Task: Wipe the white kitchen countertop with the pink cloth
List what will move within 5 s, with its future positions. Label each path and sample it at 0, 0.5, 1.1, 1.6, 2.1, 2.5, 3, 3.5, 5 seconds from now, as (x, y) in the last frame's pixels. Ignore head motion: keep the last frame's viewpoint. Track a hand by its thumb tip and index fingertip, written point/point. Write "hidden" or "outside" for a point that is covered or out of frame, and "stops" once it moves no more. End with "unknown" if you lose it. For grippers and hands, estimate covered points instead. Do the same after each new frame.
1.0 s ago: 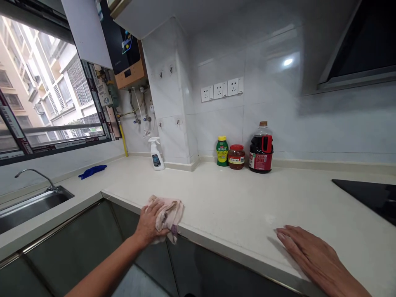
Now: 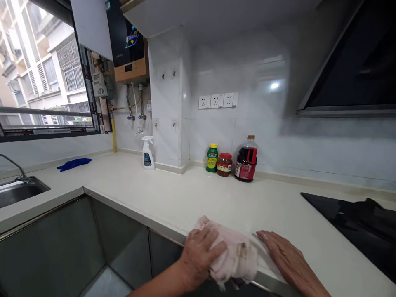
pink cloth: (227, 250) (180, 229) (212, 244) (216, 248) (226, 251) outside (248, 263) (221, 248) (279, 262)
left hand: (223, 261)/(225, 245) (171, 237)/(175, 218) (225, 264)/(222, 232) (176, 211)/(181, 209) (181, 209)/(180, 208) (182, 211)/(181, 208) (187, 211)/(183, 208) (183, 208)/(182, 206) (183, 211)/(182, 206)
right hand: (266, 242)/(255, 236) (259, 240)/(251, 236) (231, 237)/(225, 227) (201, 259)/(201, 224) (221, 267)/(209, 231) outside/(322, 275) (226, 270)/(225, 233) (211, 262)/(207, 229) (276, 243)/(270, 229)

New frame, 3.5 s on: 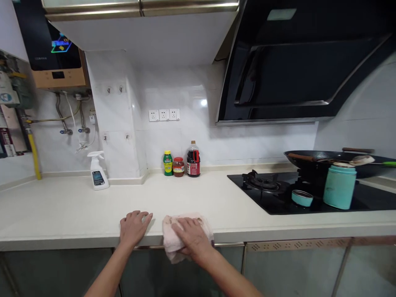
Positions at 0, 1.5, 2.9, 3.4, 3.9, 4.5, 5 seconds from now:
pink cloth: (186, 236) (222, 227) (235, 213) (208, 194) (182, 221) (227, 198) (173, 191)
left hand: (149, 216)/(148, 215) (150, 219)/(148, 215) (151, 219)/(150, 216) (151, 217)/(150, 213) (149, 217)/(149, 215) (130, 215)/(129, 212) (131, 215)/(131, 208)
right hand: (180, 252)/(173, 225) (218, 214)/(215, 207) (222, 203)/(225, 194) (195, 188)/(203, 184) (171, 225)/(167, 210) (215, 192)/(220, 186) (162, 188)/(168, 183)

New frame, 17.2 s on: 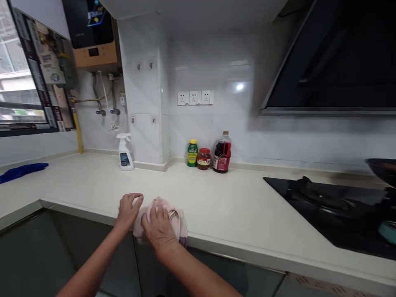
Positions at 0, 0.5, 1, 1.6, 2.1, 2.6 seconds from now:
pink cloth: (161, 221) (219, 233) (333, 256) (309, 241) (275, 198) (223, 179)
left hand: (140, 199)/(141, 198) (149, 201)/(148, 202) (148, 200)/(147, 200) (149, 201)/(148, 202) (158, 208)/(159, 205) unknown
right hand: (144, 227)/(146, 215) (219, 251)/(206, 231) (348, 264)/(326, 239) (291, 231)/(293, 221) (260, 194)/(262, 190) (210, 177)/(215, 175)

